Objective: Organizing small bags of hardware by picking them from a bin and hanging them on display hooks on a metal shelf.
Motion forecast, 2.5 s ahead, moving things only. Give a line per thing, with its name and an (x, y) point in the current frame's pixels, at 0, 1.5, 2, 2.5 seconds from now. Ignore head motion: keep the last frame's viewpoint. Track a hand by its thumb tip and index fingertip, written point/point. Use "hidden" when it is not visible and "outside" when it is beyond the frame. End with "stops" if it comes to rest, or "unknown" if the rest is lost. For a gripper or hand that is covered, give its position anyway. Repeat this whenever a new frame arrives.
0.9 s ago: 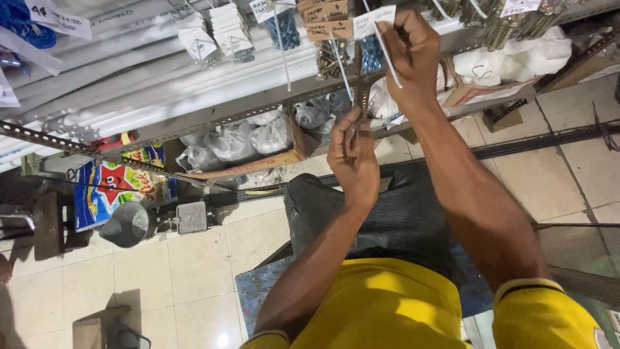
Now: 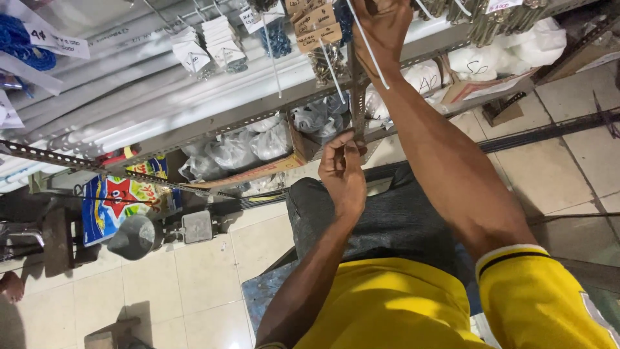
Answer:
small bag of blue hardware with white label: (346, 17) hidden hidden (357, 24)
left hand: (350, 144)/(353, 135) outside outside (557, 223)/(564, 207)

